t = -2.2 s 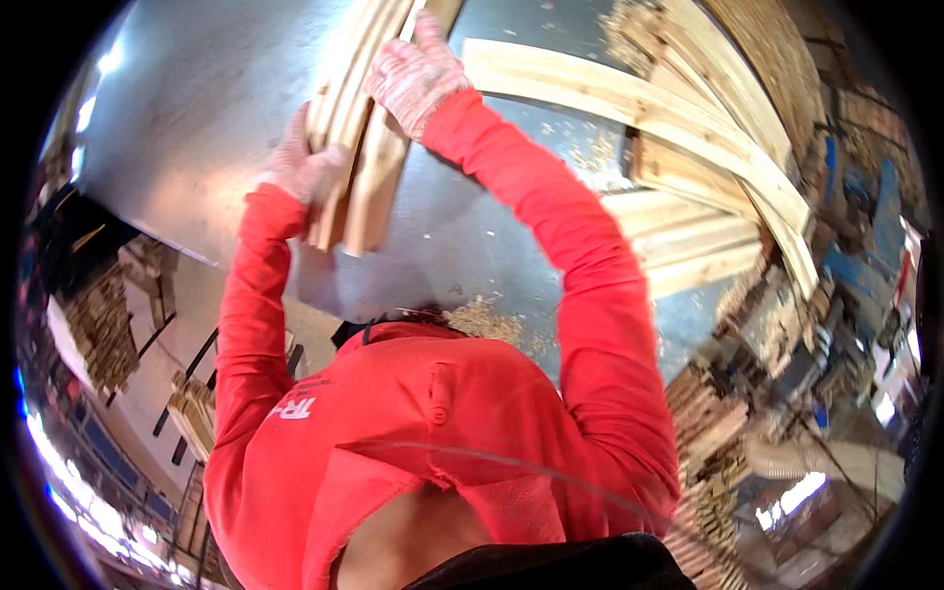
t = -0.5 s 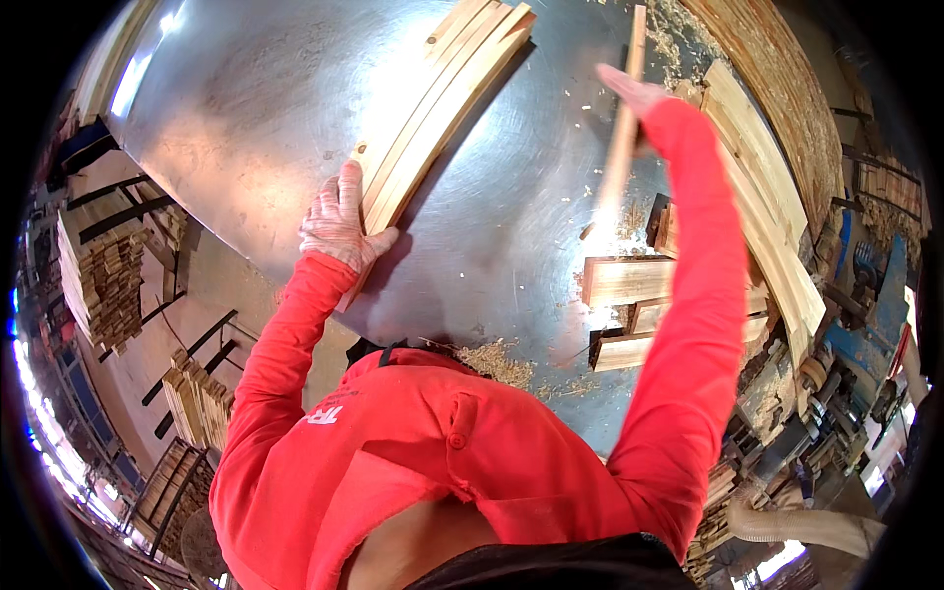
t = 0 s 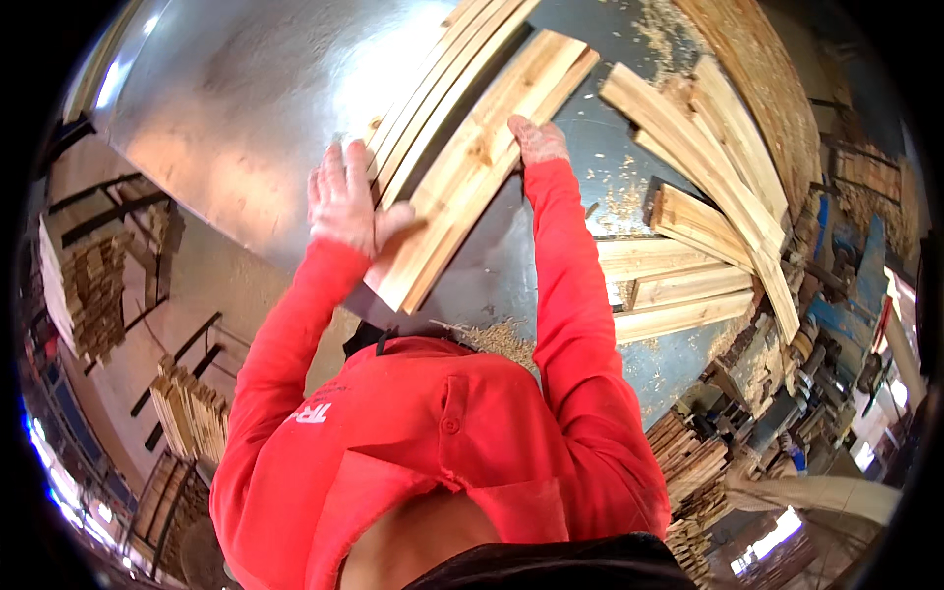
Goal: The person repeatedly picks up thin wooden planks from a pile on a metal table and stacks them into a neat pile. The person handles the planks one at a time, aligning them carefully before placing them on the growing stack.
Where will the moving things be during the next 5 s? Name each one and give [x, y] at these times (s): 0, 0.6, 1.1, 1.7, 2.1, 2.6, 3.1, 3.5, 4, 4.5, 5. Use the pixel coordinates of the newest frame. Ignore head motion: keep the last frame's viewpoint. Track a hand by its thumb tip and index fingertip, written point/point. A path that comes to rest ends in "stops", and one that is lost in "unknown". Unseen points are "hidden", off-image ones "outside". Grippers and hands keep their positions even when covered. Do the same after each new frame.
pair of knotty wooden planks: [479, 165] [254, 85] [305, 84] stops
thin wooden plank: [701, 147] [685, 129] [637, 168] [565, 149] [507, 140] [415, 97] hidden hidden hidden hidden hidden
thin wooden plank: [693, 174] [693, 174] [661, 177] [586, 184] [566, 172] [445, 105] hidden hidden hidden hidden hidden
thin wooden plank: hidden hidden [749, 214] [749, 214] [749, 214] [656, 112] [493, 93] [451, 106] hidden hidden hidden
thin wooden plank: hidden hidden hidden hidden hidden [720, 164] [720, 164] [636, 113] [449, 126] hidden hidden
thin wooden plank: hidden hidden hidden hidden hidden hidden hidden [721, 180] [656, 114] [459, 146] [445, 144]
thin wooden plank: hidden hidden hidden hidden hidden hidden hidden hidden hidden [677, 165] [643, 159]
left hand: [418, 209]/[349, 139] [238, 128]/[232, 81] [404, 140]/[398, 97] [523, 202]/[537, 204] [474, 212]/[454, 205] [377, 222]/[339, 154] [380, 232]/[339, 156] [378, 226]/[344, 154] [385, 232]/[335, 155] [379, 229]/[337, 152] [388, 225]/[343, 149]
right hand: [507, 106]/[517, 125] [658, 139]/[667, 90] [629, 194]/[609, 183] [554, 171]/[567, 167] [543, 217]/[560, 211] [534, 102]/[552, 54] [433, 138]/[433, 118] [654, 152]/[658, 136] [620, 140]/[658, 92] [431, 205]/[439, 184] [630, 164]/[634, 152]

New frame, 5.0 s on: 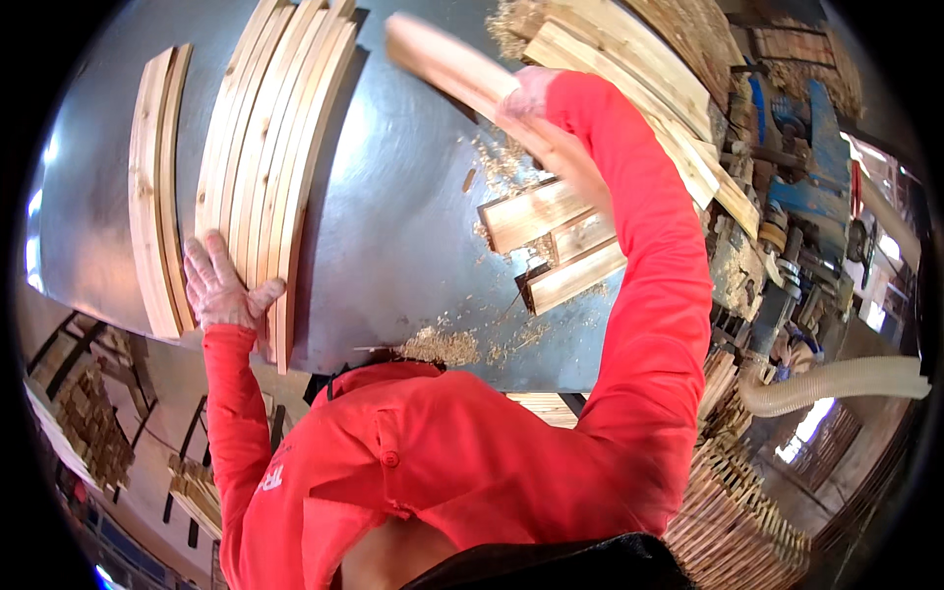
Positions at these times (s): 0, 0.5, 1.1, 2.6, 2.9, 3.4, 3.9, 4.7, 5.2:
thin wooden plank: [504, 103] [302, 191] [302, 191] hidden hidden hidden hidden hidden hidden
pair of thin wooden planks: [634, 96] [579, 88] [334, 180] [314, 189] hidden hidden hidden hidden hidden
thin wooden plank: hidden hidden [618, 84] [563, 112] [514, 150] [330, 202] [330, 202] hidden hidden
thin wooden plank: hidden hidden hidden hidden hidden [619, 170] [485, 187] hidden hidden
wide split wooden plank: hidden hidden hidden hidden hidden hidden hidden [484, 134] [449, 122]
left hand: [278, 278]/[210, 229] [280, 277]/[211, 231] [276, 276]/[210, 234] [292, 260]/[219, 222] [259, 246]/[191, 226] [221, 230]/[211, 220] [215, 233]/[181, 218] [333, 252]/[348, 209] [318, 268]/[306, 229]
right hand: [499, 114]/[504, 99] [461, 79]/[488, 23] [334, 115]/[351, 149] [497, 121]/[517, 68] [493, 59]/[495, 46] [425, 125]/[476, 75] [465, 169]/[488, 144] [492, 134]/[496, 119] [458, 58]/[461, 52]

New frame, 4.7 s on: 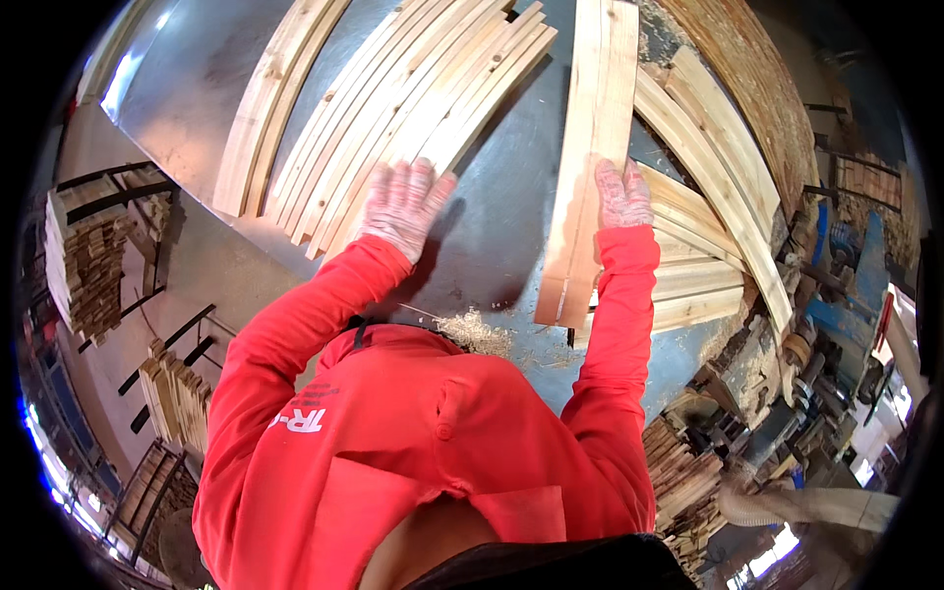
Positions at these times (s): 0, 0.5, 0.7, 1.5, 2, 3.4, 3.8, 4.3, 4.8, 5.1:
stack of wooden planks: [398, 118] [398, 118] [398, 118] [398, 118] [398, 118] outside [436, 52] [429, 143] [348, 113] [251, 84]
pair of knotty wooden planks: [268, 96] [268, 96] [268, 96] [268, 96] [268, 96] [268, 96] [268, 96] [278, 79] [246, 115] [181, 96]
wide split wooden plank: [593, 159] [567, 139] [589, 17] hidden hidden hidden hidden outside stops
thin wooden plank: [708, 162] [708, 162] [708, 162] [710, 160] [609, 180] hidden hidden hidden hidden hidden
left hand: [427, 204]/[457, 173] [406, 212]/[415, 171] [412, 218]/[418, 172] [406, 234]/[406, 173] [422, 231]/[414, 177] unknown
right hand: [600, 161]/[605, 152] [599, 88]/[598, 85] [642, 15]/[679, 15] [620, 139]/[671, 108] [549, 172]/[570, 179] outside [492, 56]/[538, 37] [443, 205]/[485, 189] [364, 167]/[417, 126] [242, 117]/[294, 87]

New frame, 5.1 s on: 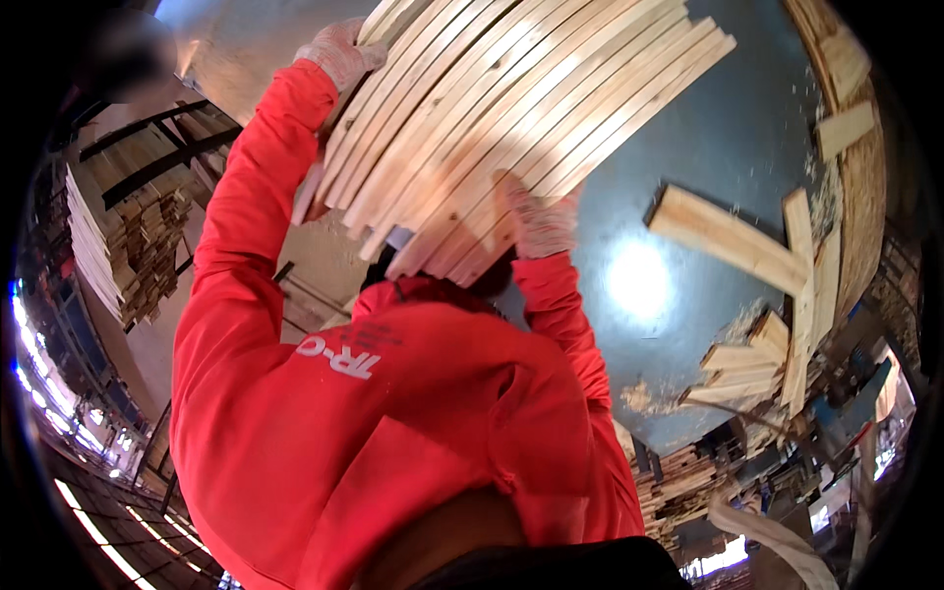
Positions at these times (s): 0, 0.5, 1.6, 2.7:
stack of wooden planks: [494, 111] [451, 82] stops
pair of knotty wooden planks: [354, 81] [252, 91] [275, 230] [628, 266]
left hand: [386, 52]/[383, 37] [209, 156]/[235, 144] [281, 271]/[318, 232] [567, 308]/[564, 267]
right hand: [506, 185]/[567, 156] outside unknown

